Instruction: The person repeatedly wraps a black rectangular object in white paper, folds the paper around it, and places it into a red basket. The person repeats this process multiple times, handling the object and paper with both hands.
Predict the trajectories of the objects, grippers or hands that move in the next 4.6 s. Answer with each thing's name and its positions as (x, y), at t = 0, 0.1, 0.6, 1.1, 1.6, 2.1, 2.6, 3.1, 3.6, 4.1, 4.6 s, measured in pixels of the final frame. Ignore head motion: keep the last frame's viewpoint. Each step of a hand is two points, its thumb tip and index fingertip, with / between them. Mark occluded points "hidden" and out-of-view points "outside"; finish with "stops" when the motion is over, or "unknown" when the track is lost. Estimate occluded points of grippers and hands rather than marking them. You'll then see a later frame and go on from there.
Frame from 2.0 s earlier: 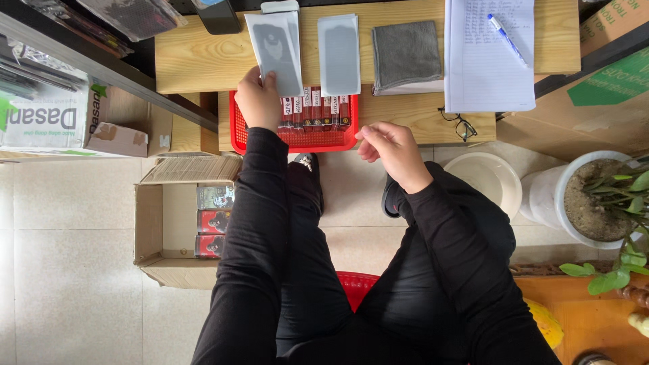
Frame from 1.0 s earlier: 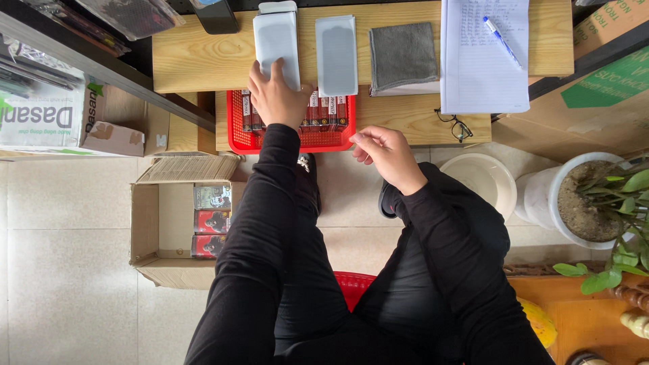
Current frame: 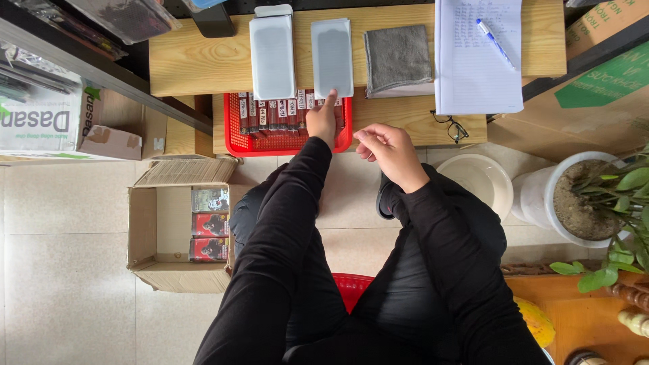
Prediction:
white paper sleeve: (332, 58) (332, 59) (346, 83) (345, 114) (337, 138) (334, 135) (336, 135) (358, 171) (381, 195) (365, 189) (357, 169)
black glass screen protector: hidden hidden hidden hidden hidden (339, 78) (340, 74) (380, 115) (438, 112) (381, 148) (363, 167)
left hand: (336, 95)/(338, 113) (334, 97)/(336, 109) (344, 117)/(345, 121) (325, 111)/(344, 98) (324, 120)/(377, 133) (317, 115)/(367, 130) (319, 113)/(367, 122) (348, 148)/(386, 172) (378, 186)/(423, 185) (354, 145)/(404, 157) (343, 144)/(378, 141)
right hand: (360, 138)/(356, 145) (360, 138)/(358, 144) (374, 123)/(375, 119) (348, 147)/(348, 165) (334, 171)/(335, 174) (337, 178)/(340, 177) (339, 166)/(338, 168) (412, 132)/(374, 100) (492, 93)/(460, 60) (419, 112)/(392, 86) (395, 127)/(363, 112)

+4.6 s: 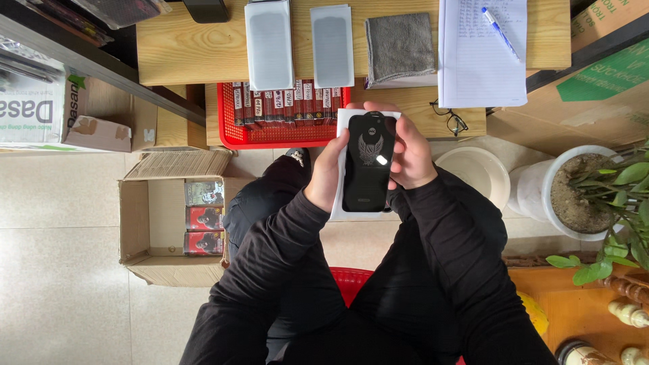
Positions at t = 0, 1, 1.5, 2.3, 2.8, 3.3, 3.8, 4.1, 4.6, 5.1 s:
white paper sleeve: (363, 165) (315, 136) (316, 137) (316, 133) (334, 150) (348, 159) (347, 156) (345, 151) (316, 129) (276, 112)
black glass screen protector: (368, 162) (323, 132) (325, 134) (323, 131) (346, 153) (358, 161) (355, 155) (351, 148) (326, 129) (280, 110)
left hand: (347, 137)/(384, 134) (292, 105)/(343, 105) (294, 107)/(337, 103) (291, 101)/(346, 106) (335, 118)/(371, 124) (346, 134)/(365, 131) (340, 132)/(359, 112) (328, 124)/(369, 124) (288, 107)/(322, 93) (241, 96)/(291, 79)
right hand: (404, 121)/(369, 104) (331, 208)/(305, 168) (337, 208)/(310, 169) (321, 234)/(294, 195) (355, 186)/(331, 151) (365, 176)/(357, 122) (383, 156)/(379, 103) (382, 156)/(379, 98) (366, 165)/(348, 115) (359, 185)/(328, 155)

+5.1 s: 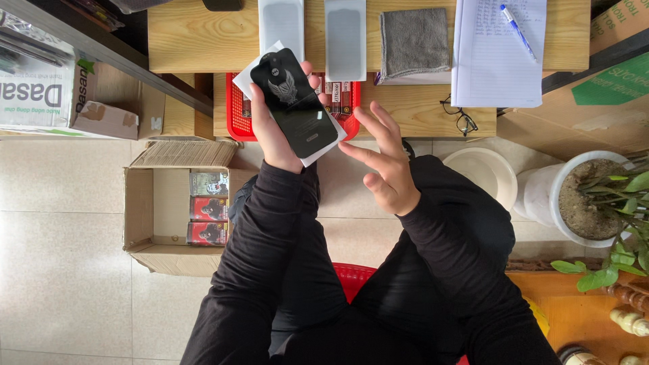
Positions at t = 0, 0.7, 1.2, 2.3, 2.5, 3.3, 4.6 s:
white paper sleeve: (289, 104) (300, 118) (300, 117) (346, 140) (359, 149) (346, 140) (361, 152)
black glass screen protector: (293, 103) (307, 107) (306, 108) (362, 152) (367, 163) (350, 142) (370, 154)
left hand: (254, 88)/(305, 71) (265, 91)/(280, 64) (263, 92)/(279, 65) (363, 133)/(375, 95) (382, 143)/(390, 110) (330, 106)/(374, 96) (361, 129)/(385, 108)
right hand: (371, 182)/(339, 151) (365, 183)/(343, 145) (361, 185)/(349, 142) (378, 175)/(361, 134) (393, 161)/(379, 113) (350, 196)/(326, 157) (383, 162)/(382, 111)

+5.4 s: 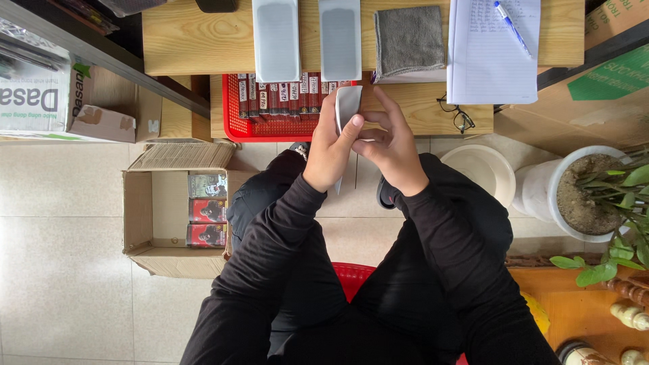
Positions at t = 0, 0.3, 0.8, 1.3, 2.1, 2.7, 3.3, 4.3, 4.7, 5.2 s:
white paper sleeve: (346, 132) (343, 131) (335, 126) (339, 132) (341, 130) (343, 131) (345, 128) (361, 115) (369, 125) (364, 143)
black glass screen protector: (358, 147) (384, 126) (410, 122) (394, 124) (394, 121) (392, 125) (391, 125) (431, 99) (402, 108) (381, 109)
left hand: (359, 120)/(348, 86) (339, 109)/(343, 83) (317, 94)/(335, 100) (325, 96)/(345, 106) (332, 96)/(352, 107) (331, 97)/(350, 106) (334, 102)/(346, 117) (356, 123)/(361, 111) (371, 130)/(374, 123) (374, 133)/(366, 126)
right hand: (353, 149)/(379, 93) (397, 120)/(388, 82) (443, 118)/(395, 99) (419, 127)/(390, 97) (423, 119)/(390, 95) (419, 124)/(394, 96) (415, 126)/(389, 91) (445, 103)/(488, 62) (390, 122)/(433, 80) (388, 131)/(390, 103)

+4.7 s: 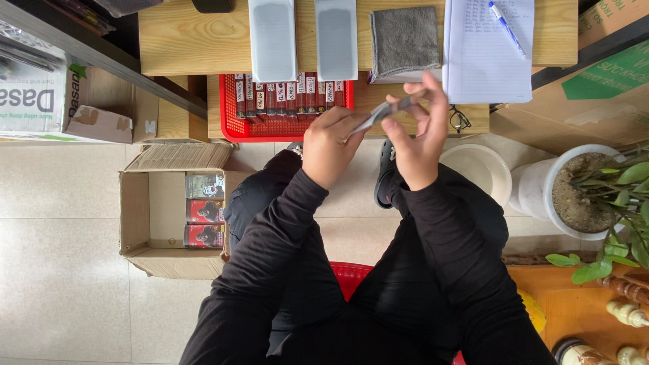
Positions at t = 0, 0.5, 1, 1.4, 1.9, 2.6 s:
white paper sleeve: (365, 124) (360, 141) (356, 145) (350, 135) (352, 115) (375, 134)
black glass screen protector: (398, 106) (377, 108) hidden hidden hidden hidden
left hand: (367, 129)/(370, 122) (370, 132)/(362, 125) (369, 130)/(360, 127) (347, 108)/(342, 114) (329, 99)/(334, 107) (372, 131)/(359, 142)
right hand: (385, 121)/(428, 79) (383, 130)/(386, 102) (375, 132)/(380, 121) (351, 161)/(347, 150) (334, 159)/(330, 157) (419, 99)/(395, 119)

